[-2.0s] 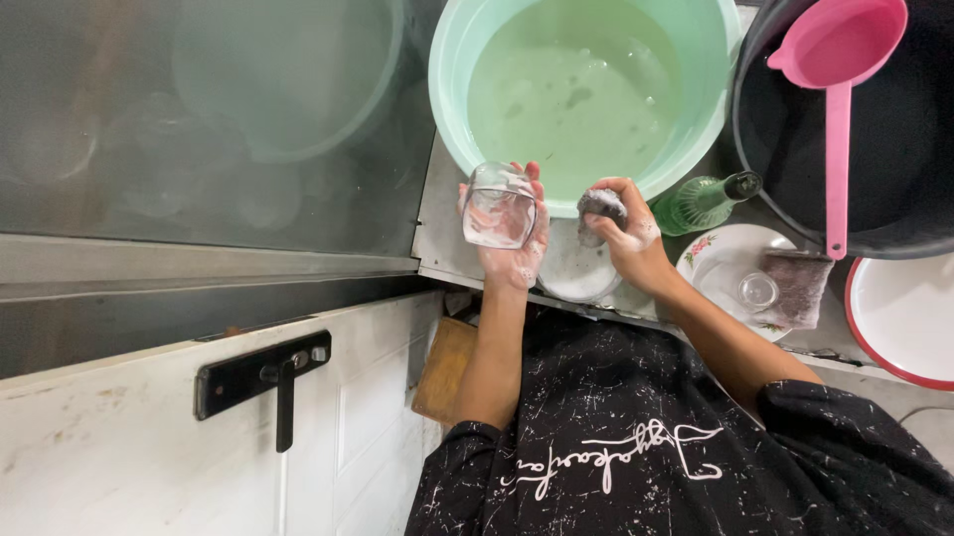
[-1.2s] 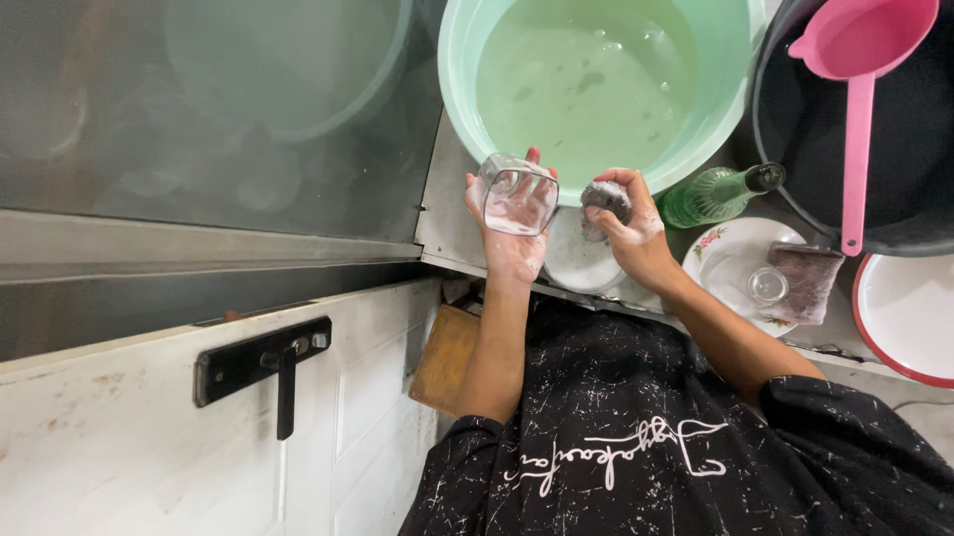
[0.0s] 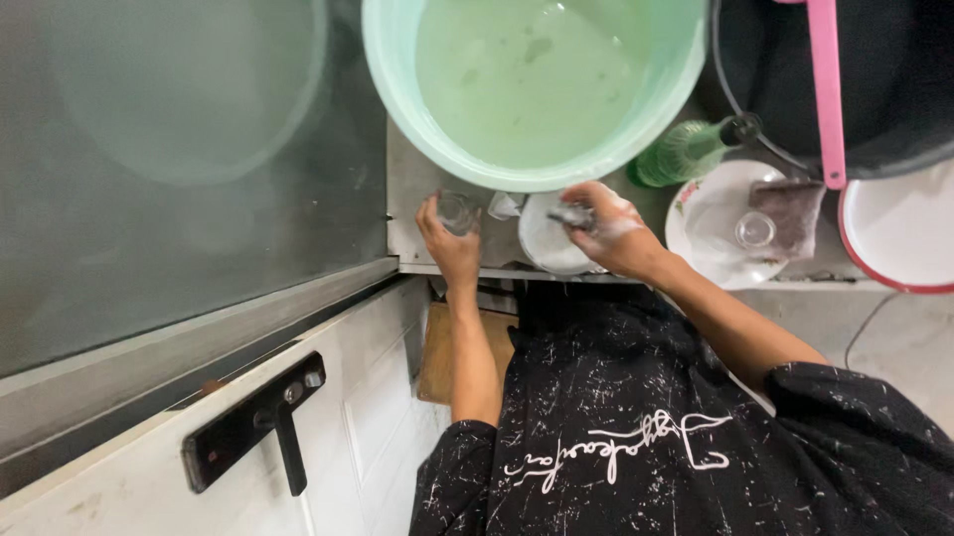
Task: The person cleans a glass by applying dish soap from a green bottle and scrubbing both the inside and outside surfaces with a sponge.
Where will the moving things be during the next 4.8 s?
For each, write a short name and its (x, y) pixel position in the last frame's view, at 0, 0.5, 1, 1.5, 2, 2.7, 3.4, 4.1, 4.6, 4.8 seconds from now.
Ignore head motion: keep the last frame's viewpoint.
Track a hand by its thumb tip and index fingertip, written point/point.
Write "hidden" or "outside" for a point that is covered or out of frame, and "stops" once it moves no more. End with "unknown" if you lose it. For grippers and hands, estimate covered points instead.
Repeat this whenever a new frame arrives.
tall clear drinking glass: (750, 231) (750, 231) (704, 233) (732, 229) (693, 223) (688, 190) (700, 187) (718, 202) (716, 209) (716, 210)
dark steel wool scrubber: (571, 216) (548, 218) stops
flat purple-brown sponge: (787, 217) (787, 217) (787, 217) (787, 217) (740, 196) (749, 217) (744, 175) (737, 157) (763, 223) (744, 220)
left hand: (481, 210)/(436, 192) (512, 225)/(493, 222) (667, 247)/(663, 205) (712, 250)/(713, 189) (698, 242)/(677, 183) (694, 195)/(675, 165) (696, 181)/(676, 149) (698, 175)/(710, 158) (701, 181)/(717, 171) (704, 183)/(716, 179)
right hand: (572, 231)/(575, 190) (615, 245)/(609, 220) (681, 259)/(703, 204) (707, 268)/(745, 203) (692, 225)/(712, 180) (732, 215)/(755, 183) (763, 187)/(745, 155) (741, 171)/(726, 144) (723, 232)/(751, 193) (727, 199)/(724, 185)

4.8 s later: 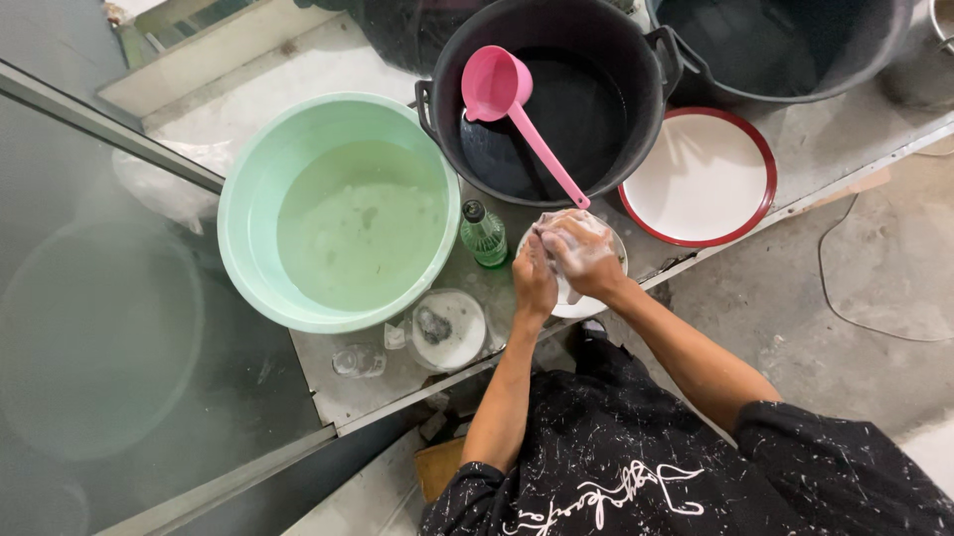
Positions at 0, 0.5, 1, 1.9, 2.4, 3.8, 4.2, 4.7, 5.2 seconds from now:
tall clear drinking glass: (549, 249) (550, 244) (556, 254) (568, 236) (571, 231) (536, 247) (545, 256) (549, 263) (548, 255)
flat purple-brown sponge: (563, 246) (573, 232) (573, 223) (604, 216) (621, 206) (566, 257) stops
left hand: (534, 237)/(553, 227) (563, 247)/(548, 223) (587, 256)/(542, 229) (547, 253)/(556, 229) (601, 258)/(557, 218) (503, 240)/(522, 227) (540, 251)/(532, 229) (551, 261)/(541, 235) (556, 238)/(535, 222)
right hand: (548, 239)/(542, 232) (562, 231)/(557, 232) (594, 220)/(563, 220) (612, 197)/(598, 195) (646, 191)/(621, 197) (582, 276)/(555, 243) (580, 269)/(559, 257) (573, 288)/(543, 265) (564, 306)/(541, 258)

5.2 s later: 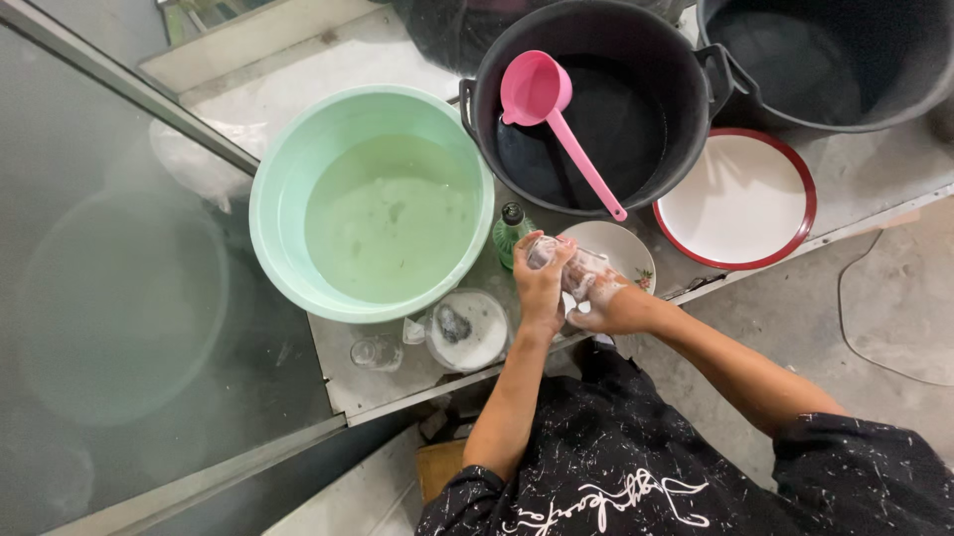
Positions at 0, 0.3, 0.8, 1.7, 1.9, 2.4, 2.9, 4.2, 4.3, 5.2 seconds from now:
tall clear drinking glass: (560, 264) (554, 267) (552, 257) (559, 256) (555, 253) (563, 259) (558, 247) (419, 332) (419, 333) (430, 321)
flat purple-brown sponge: (575, 274) (569, 277) (573, 261) (575, 261) (573, 260) (575, 264) (579, 257) (499, 308) (502, 304) (481, 284)
left hand: (570, 247)/(549, 230) (563, 254)/(530, 235) (573, 250)/(536, 225) (578, 260)/(533, 220) (581, 253)/(535, 217) (503, 280)/(548, 218) (518, 262)/(539, 215) (369, 357)/(382, 327) (368, 362)/(383, 328) (385, 334)/(388, 316)
right hand: (572, 315)/(553, 267) (577, 322)/(547, 284) (558, 310)/(541, 262) (581, 307)/(552, 265) (574, 296)/(554, 257) (584, 305)/(541, 246) (577, 268)/(551, 239) (473, 337)/(478, 333) (486, 334)/(488, 329) (491, 291)/(476, 279)

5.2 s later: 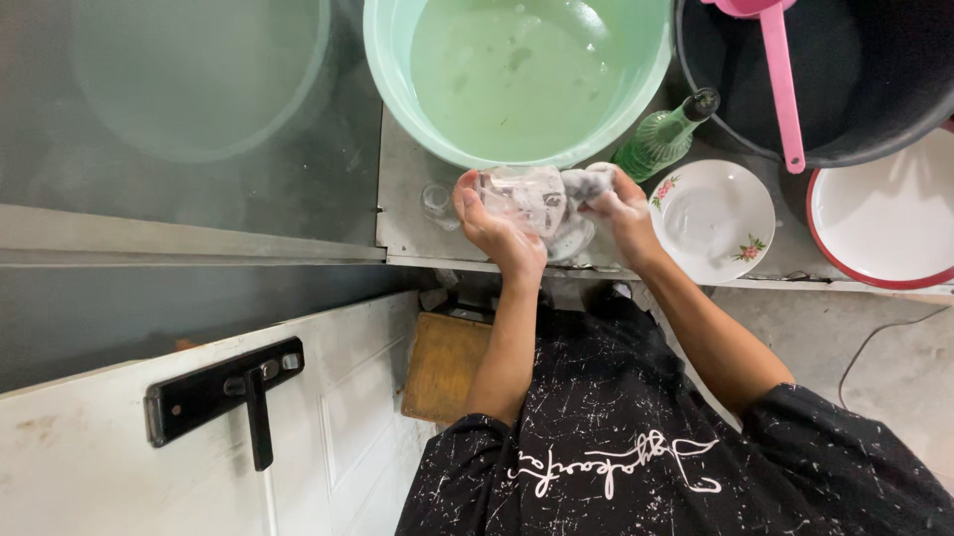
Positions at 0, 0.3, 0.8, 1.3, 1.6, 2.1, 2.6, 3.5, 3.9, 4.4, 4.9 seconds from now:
tall clear drinking glass: (522, 199) (542, 193) (570, 188) (574, 194) (573, 187) (546, 198) (572, 190) (559, 196) (570, 199) (574, 202) (584, 188)
flat purple-brown sponge: (586, 185) (554, 201) (582, 191) (583, 197) (583, 189) (562, 203) (589, 200) (582, 208) (594, 212) (599, 214) (615, 204)
left hand: (468, 190)/(475, 170) (495, 179)/(495, 159) (543, 174)/(546, 162) (532, 186)/(542, 166) (533, 194)/(542, 160) (471, 180)/(510, 154) (572, 181)/(555, 140) (567, 187)/(528, 137) (584, 200)/(548, 133) (582, 195)/(540, 152) (602, 196)/(559, 133)
right hand: (593, 198)/(583, 175) (572, 217)/(560, 188) (578, 219)/(561, 171) (574, 229)/(550, 179) (570, 217)/(559, 178) (574, 236)/(549, 202) (561, 218)/(568, 182) (577, 261)/(549, 218) (581, 258)/(550, 195) (575, 254)/(555, 209) (596, 246)/(565, 178)

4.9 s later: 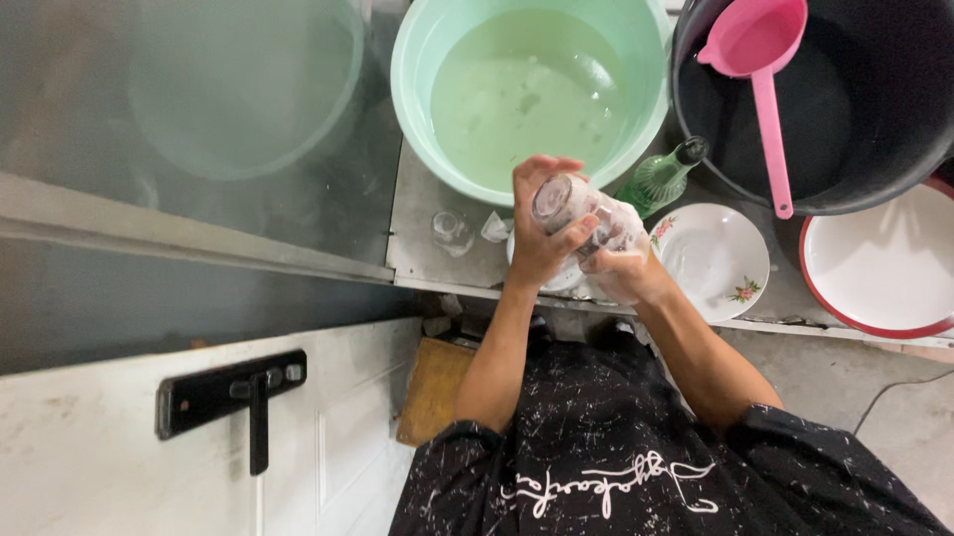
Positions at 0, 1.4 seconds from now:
left hand: (593, 220)/(555, 164) (618, 218)/(570, 165)

